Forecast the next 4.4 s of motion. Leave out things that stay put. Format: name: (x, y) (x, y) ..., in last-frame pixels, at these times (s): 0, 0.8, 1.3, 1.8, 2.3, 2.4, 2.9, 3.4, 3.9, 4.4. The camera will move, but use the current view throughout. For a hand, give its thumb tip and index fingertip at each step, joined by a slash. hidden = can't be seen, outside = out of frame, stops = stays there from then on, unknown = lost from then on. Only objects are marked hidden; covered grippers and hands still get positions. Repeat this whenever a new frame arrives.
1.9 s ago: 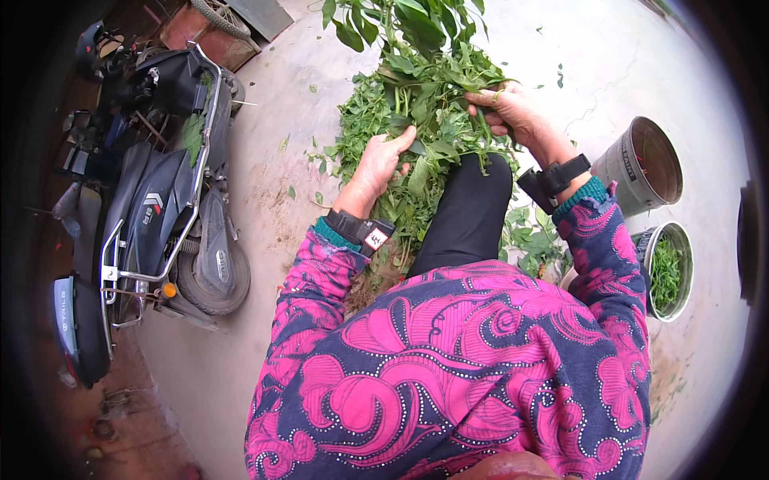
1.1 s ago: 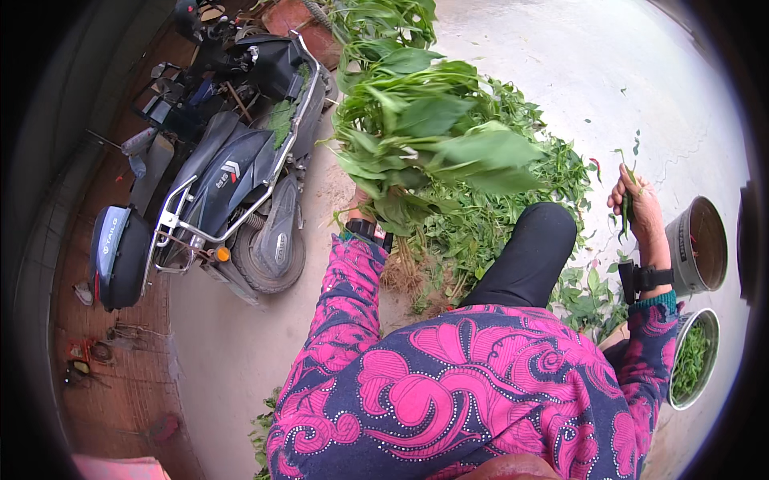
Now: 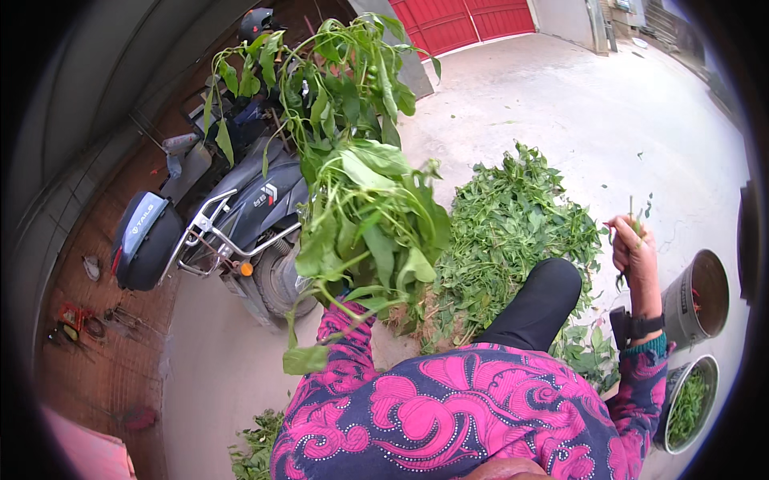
leafy pepper plant with roots: (354, 180) (487, 229) (492, 234) (454, 199) (344, 139) (340, 135) (387, 141) (310, 192) (268, 252) (236, 335)
handful of green chili peppers: (632, 234) (610, 170) (614, 162) (696, 165) (653, 265) (653, 272) (652, 302) (654, 308) (644, 306) (636, 307)
left hand: (359, 241)/(368, 234) (404, 242)/(412, 239) (412, 237)/(420, 235) (376, 216)/(385, 213) (353, 174)/(351, 166) (366, 174)/(357, 169) (377, 193)/(365, 188) (321, 210)/(328, 210) (279, 273)/(285, 267) (242, 335)/(250, 324)
right hand: (619, 220)/(613, 225) (604, 158)/(612, 165) (617, 147)/(624, 151) (698, 158)/(699, 164) (664, 238)/(660, 249) (664, 243)/(658, 253) (664, 268)/(659, 282) (662, 274)/(659, 284) (650, 273)/(648, 284) (635, 277)/(635, 285)

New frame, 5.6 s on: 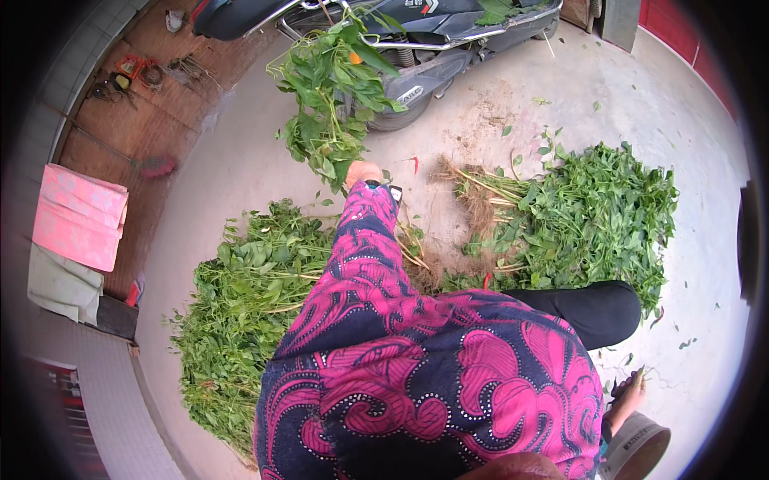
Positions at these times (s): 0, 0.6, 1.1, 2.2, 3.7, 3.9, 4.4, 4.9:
leafy pepper plant with roots: (340, 126) (286, 238) (327, 231) hidden hidden hidden hidden hidden
handful of green chili peppers: (624, 385) (618, 391) (615, 413) (656, 448) (649, 474) outside outside hidden
red chili pepper: (416, 164) (416, 164) (416, 164) (415, 167) hidden outside hidden hidden
left hand: (364, 168)/(362, 172) (303, 252)/(289, 258) (377, 264)/(371, 260) (424, 188)/(416, 176) (629, 372)/(656, 384) (636, 321)/(659, 319) (575, 244)/(577, 233) (501, 221)/(499, 212)
right hand: (641, 369)/(634, 373) (634, 375)/(627, 379) (632, 402)/(624, 407) (667, 431)/(659, 435) (660, 462)/(658, 458) outside outside outside

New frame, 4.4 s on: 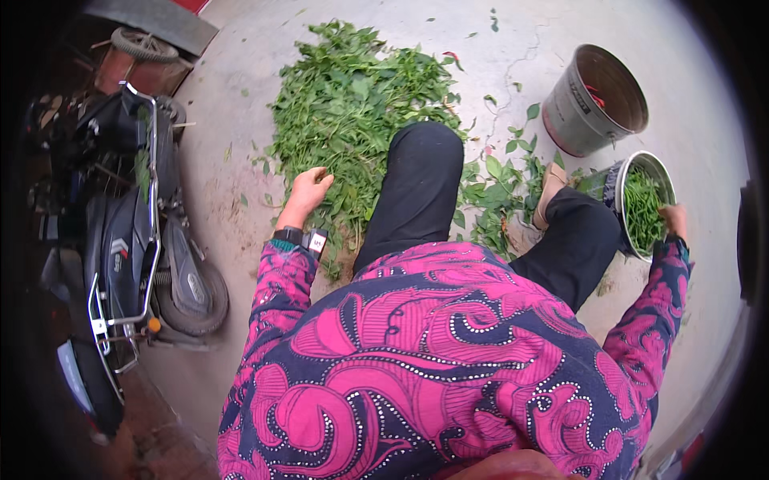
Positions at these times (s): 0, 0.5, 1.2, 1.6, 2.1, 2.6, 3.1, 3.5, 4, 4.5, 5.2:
leafy pepper plant with roots: hidden (317, 171) (311, 176) (312, 170) (297, 168) (255, 118) (176, 116) (274, 22) (360, 27) (382, 57) (385, 58)
left hand: (329, 178)/(323, 171) (314, 235)/(308, 234) (317, 214)/(309, 210) (302, 221)/(290, 211) (271, 208)/(262, 203) (233, 210)/(234, 206) (221, 210)/(228, 199) (280, 179)/(288, 172) (310, 82)/(232, 36) (298, 21)/(311, 15) (324, 42)/(319, 47)
right hand: (661, 207)/(664, 209) (662, 185)/(662, 187) (584, 124)/(587, 122) (572, 142)/(574, 139) (548, 139)/(549, 135) (533, 137)/(531, 133) (492, 113)/(489, 108) (272, 76)/(290, 67) (319, 86)/(321, 92) (368, 152)/(362, 128) (487, 98)/(470, 91)

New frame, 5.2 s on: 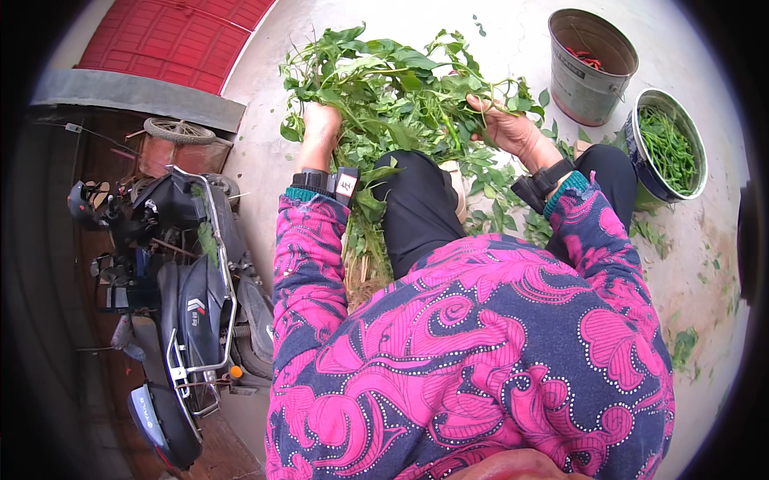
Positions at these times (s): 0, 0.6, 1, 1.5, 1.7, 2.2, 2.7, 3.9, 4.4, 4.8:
leafy pepper plant with roots: (390, 96) (376, 97) (319, 137) (211, 237) (224, 225) (254, 196) (275, 178) (249, 220) (237, 245) (250, 215)
handful of green chili peppers: hidden hidden (461, 27) (355, 101) (279, 154) (301, 163) (325, 166) (481, 100) (486, 110) (375, 167)
left hand: (335, 98)/(333, 103) (341, 104)/(340, 101) (260, 152)/(270, 137) (202, 208)/(224, 188) (219, 200)/(238, 174) (252, 168)/(275, 152) (292, 172)/(303, 162) (243, 239)/(262, 223) (216, 244)/(235, 218) (241, 226)/(265, 213)
right hand: (474, 98)/(461, 99) (464, 124)/(460, 112) (469, 35)/(469, 25) (353, 110)/(360, 117) (283, 163)/(279, 162) (298, 175)/(301, 159) (319, 179)/(331, 167) (471, 83)/(468, 89) (475, 92)/(472, 98) (349, 165)/(351, 173)

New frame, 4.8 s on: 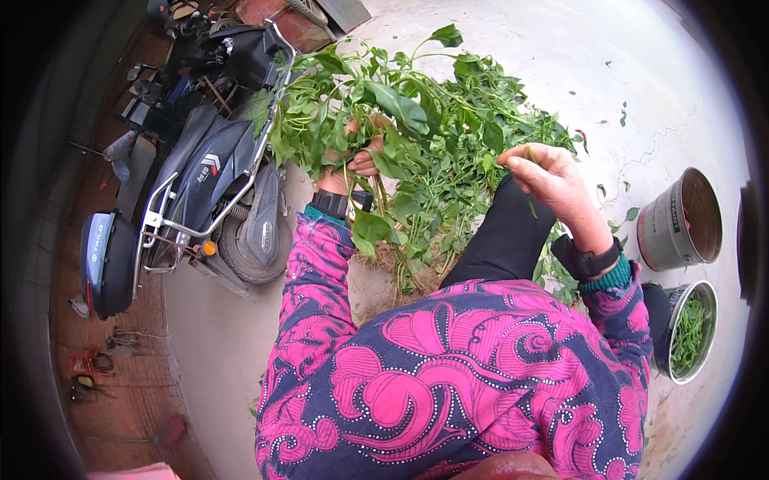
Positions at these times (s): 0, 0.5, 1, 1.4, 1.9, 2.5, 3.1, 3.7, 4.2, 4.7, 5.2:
leafy pepper plant with roots: (367, 120) (413, 115) (354, 131) (374, 111) (384, 102) (354, 128) (348, 128) (234, 237) (244, 425) hidden hidden
handful of green chili peppers: (530, 180) (524, 147) (594, 164) (500, 148) (536, 173) (594, 175) (607, 189) (616, 204) (613, 203) (612, 206) (646, 207)
left hand: (347, 123)/(385, 130) (413, 117)/(442, 137) (387, 109)/(385, 139) (399, 102)/(424, 119) (432, 112)/(437, 111) (422, 129)/(425, 136) (398, 153)/(395, 155) (220, 246)/(214, 252) (273, 417)/(274, 421) (322, 351)/(319, 353) (335, 254)/(327, 255)
right hand: (511, 159)/(502, 164) (509, 127)/(511, 135) (587, 140)/(592, 152) (490, 143)/(492, 144) (522, 149)/(520, 152) (584, 146)/(577, 146) (602, 162)/(595, 161) (615, 178)/(608, 175) (605, 190)/(603, 182) (613, 187)/(609, 187) (660, 194)/(648, 192)

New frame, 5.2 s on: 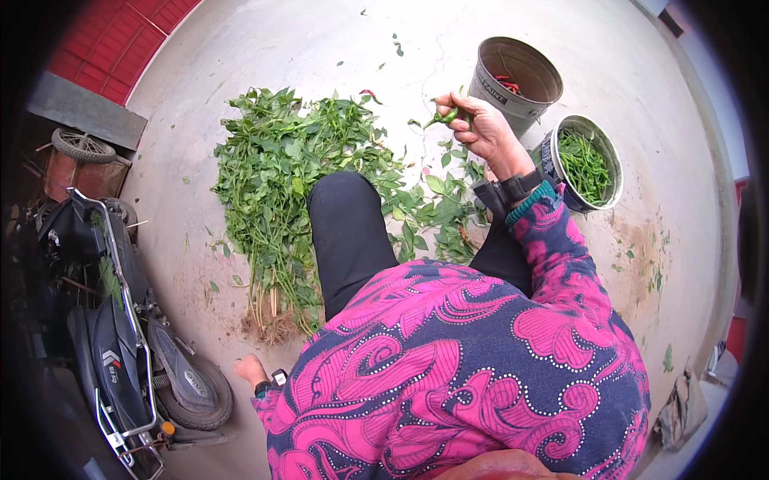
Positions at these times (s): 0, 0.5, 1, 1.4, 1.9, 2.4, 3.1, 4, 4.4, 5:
handful of green chili peppers: (448, 116) (549, 120) hidden hidden hidden hidden hidden hidden hidden hidden
leafy pepper plant with roots: hidden hidden hidden (285, 231) (239, 227) (213, 169) (242, 137) (254, 130) (265, 121) (209, 137)
handful of dark green chili peppers: hidden hidden hidden hidden hidden (252, 146) (331, 121) (432, 43) (339, 108) (420, 102)
left hand: (248, 357)/(245, 362) (277, 327)/(275, 329) (296, 320)/(294, 320) (305, 279)/(288, 284) (256, 272)/(257, 274) (222, 218)/(224, 228) (237, 198)/(225, 193) (238, 192)/(241, 195) (251, 186)/(255, 187) (210, 208)/(219, 215)
right hand: (455, 94)/(441, 102) (564, 109)/(553, 105) (597, 140)/(590, 142) (549, 82)/(540, 85) (467, 96)/(462, 98) (380, 135)/(373, 139) (300, 97)/(303, 104) (413, 43)/(412, 50) (303, 87)/(305, 89) (411, 65)/(401, 78)

